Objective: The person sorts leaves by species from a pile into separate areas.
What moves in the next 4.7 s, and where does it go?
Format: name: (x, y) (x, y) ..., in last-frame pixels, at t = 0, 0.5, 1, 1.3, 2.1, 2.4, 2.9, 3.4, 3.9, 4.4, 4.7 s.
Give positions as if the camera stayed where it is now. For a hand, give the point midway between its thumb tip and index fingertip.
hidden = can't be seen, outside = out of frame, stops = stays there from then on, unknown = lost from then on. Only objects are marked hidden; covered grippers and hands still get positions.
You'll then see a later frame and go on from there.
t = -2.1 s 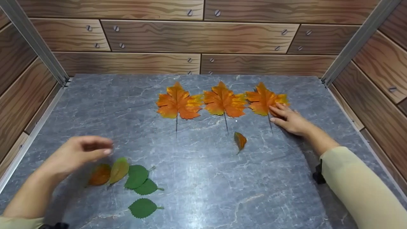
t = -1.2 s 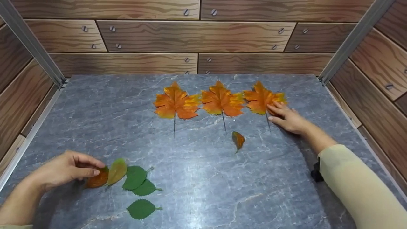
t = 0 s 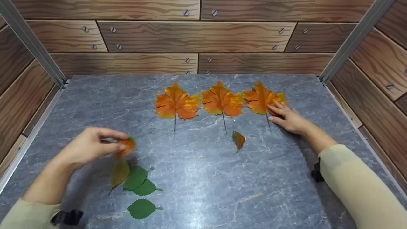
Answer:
small orange leaf: (126, 147) (186, 133) (214, 138) (220, 141) stops
left hand: (137, 145) (194, 133) (221, 136) (227, 138) (226, 140) (227, 140) (225, 139) (219, 134) (183, 131) (137, 152) (130, 162)

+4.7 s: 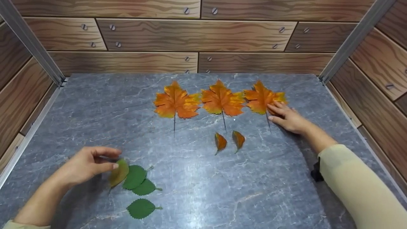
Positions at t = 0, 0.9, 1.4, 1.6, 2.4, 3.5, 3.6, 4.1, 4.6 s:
small orange leaf with yellow-green underside: (119, 173) (121, 176) (122, 165) (123, 159) (153, 143) (191, 142) (190, 141) (191, 138) (196, 135)
left hand: (130, 161) (132, 168) (126, 163) (129, 155) (158, 144) (195, 141) (196, 140) (200, 141) (207, 140)

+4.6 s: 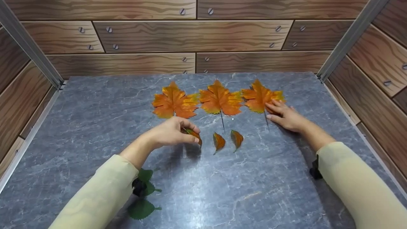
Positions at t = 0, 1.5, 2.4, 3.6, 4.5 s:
small orange leaf with yellow-green underside: (194, 135) (203, 142) (200, 142) stops
left hand: (205, 140) (210, 138) (187, 133) (147, 176) (147, 176)

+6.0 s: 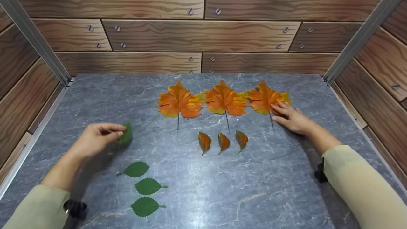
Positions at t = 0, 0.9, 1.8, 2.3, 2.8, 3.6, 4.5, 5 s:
green serrated leaf: (125, 134) (109, 139) (110, 138) stops
left hand: (133, 135) (118, 138) (119, 137) (121, 147) (121, 151) stops

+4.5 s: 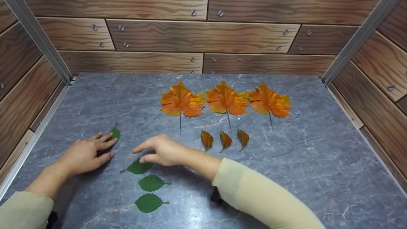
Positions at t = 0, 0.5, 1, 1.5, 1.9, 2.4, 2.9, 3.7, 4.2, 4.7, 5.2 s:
green serrated leaf: (139, 167) (136, 167) (138, 167) (140, 161) (145, 151) (143, 143) (135, 138) (129, 136) stops
right hand: (145, 159) (143, 166) (146, 170) (147, 162) (150, 155) (150, 143) (143, 137) (140, 144) (139, 146) stops

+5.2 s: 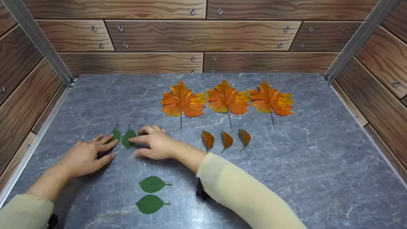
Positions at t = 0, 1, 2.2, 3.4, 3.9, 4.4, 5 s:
green serrated leaf: (152, 184) (152, 184) (150, 184) (152, 182) (156, 175) (157, 162) (158, 153)
right hand: (140, 149) (163, 180) (162, 181) (164, 178) (165, 171) (169, 159) (165, 138)

